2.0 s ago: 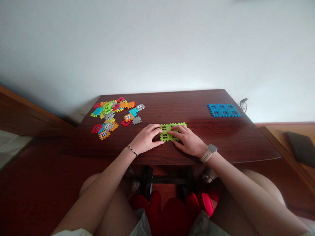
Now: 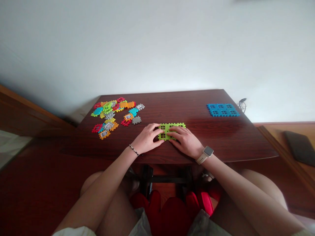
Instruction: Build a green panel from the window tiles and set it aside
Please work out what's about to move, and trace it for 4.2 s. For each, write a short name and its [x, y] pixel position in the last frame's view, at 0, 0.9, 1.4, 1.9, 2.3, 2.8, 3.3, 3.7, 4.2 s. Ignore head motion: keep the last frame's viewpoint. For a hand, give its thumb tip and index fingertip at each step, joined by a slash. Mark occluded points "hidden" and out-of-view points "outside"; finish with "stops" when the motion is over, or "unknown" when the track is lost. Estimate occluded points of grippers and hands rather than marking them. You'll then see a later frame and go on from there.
left hand: [163, 140]/[165, 134] [163, 140]/[165, 133] [163, 139]/[165, 132] [163, 139]/[165, 132] [163, 140]/[166, 128] [164, 141]/[164, 122] [163, 142]/[165, 122] [163, 139]/[164, 119] [166, 138]/[165, 116]
right hand: [170, 140]/[166, 135] [171, 140]/[166, 140] [171, 140]/[166, 140] [171, 139]/[165, 139] [175, 137]/[172, 124] [179, 137]/[176, 122] [179, 133]/[177, 118] [181, 129]/[180, 114] [179, 128]/[174, 127]

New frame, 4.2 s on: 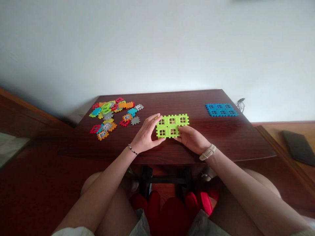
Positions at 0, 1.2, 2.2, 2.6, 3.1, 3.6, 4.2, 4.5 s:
left hand: [164, 139]/[163, 117] [151, 117]/[161, 121] [151, 117]/[160, 122] [152, 118]/[160, 122] [161, 127]/[162, 122] stops
right hand: [178, 128]/[173, 127] [177, 126]/[177, 126] [177, 126]/[179, 127] [177, 125]/[179, 126] [178, 127]/[176, 125] stops

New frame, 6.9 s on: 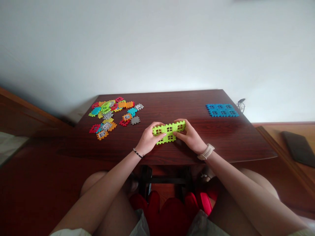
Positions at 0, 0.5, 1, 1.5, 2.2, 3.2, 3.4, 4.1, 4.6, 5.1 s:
green window tile: [105, 109] [105, 109] [105, 109] [105, 109] [105, 109] [105, 109] [105, 109] [105, 109] [113, 114] [120, 109]
left hand: [167, 134]/[164, 127] [165, 130]/[161, 122] [165, 130]/[161, 127] [165, 131]/[162, 129] [161, 129]/[158, 122] [156, 129]/[157, 123] [148, 124]/[148, 119] [114, 115]/[112, 114] [117, 117]/[113, 111] [125, 114]/[118, 103]
right hand: [173, 133]/[175, 123] [173, 131]/[177, 119] [174, 130]/[179, 118] [174, 131]/[179, 120] [175, 127]/[176, 116] [180, 131]/[176, 121] [180, 131]/[176, 122] [180, 132]/[175, 124] stops

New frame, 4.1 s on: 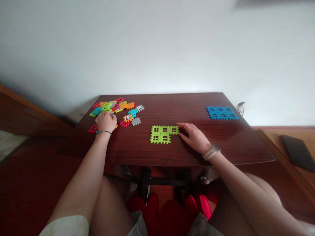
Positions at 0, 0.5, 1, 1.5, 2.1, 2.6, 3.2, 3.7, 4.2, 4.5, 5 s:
green window tile: [106, 109] [114, 115] [121, 110] [158, 123] [168, 130] [176, 128] [174, 124] [173, 126] [174, 127] [175, 129] [178, 136]
left hand: [114, 116]/[113, 114] [118, 117]/[114, 111] [126, 114]/[120, 104] [160, 129]/[159, 115] [170, 135]/[169, 121] [168, 133]/[173, 124] [167, 131]/[167, 122] [167, 132]/[168, 123] [167, 133]/[168, 123] [167, 138]/[168, 126] [168, 144]/[168, 129]
right hand: [180, 134]/[175, 126] [180, 133]/[174, 126] [180, 133]/[175, 126] [179, 132]/[175, 124] [172, 133]/[172, 133] [178, 127]/[178, 131] [177, 131]/[179, 118] [177, 132]/[177, 120] [178, 132]/[178, 119] [181, 133]/[179, 121] [182, 138]/[178, 133]

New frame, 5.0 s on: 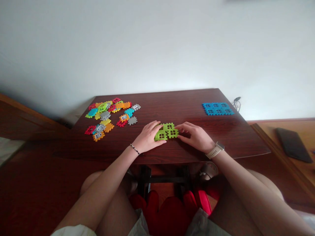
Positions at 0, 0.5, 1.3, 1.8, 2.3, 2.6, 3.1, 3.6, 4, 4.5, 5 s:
left hand: [165, 141]/[164, 126] [165, 140]/[164, 127] [166, 140]/[164, 127] [166, 140]/[165, 127] [165, 140]/[167, 133] [165, 140]/[168, 134] [166, 140]/[169, 132] [166, 139]/[171, 132] [166, 139]/[170, 132] [166, 139]/[169, 131] [166, 139]/[167, 133]
right hand: [178, 135]/[175, 130] [178, 136]/[174, 133] [177, 136]/[171, 135] [177, 136]/[171, 135] [177, 136]/[171, 136] [177, 136]/[170, 136] [177, 136]/[170, 136] [177, 136]/[170, 132] [177, 137]/[170, 133] [177, 137]/[170, 134] [177, 137]/[167, 134]

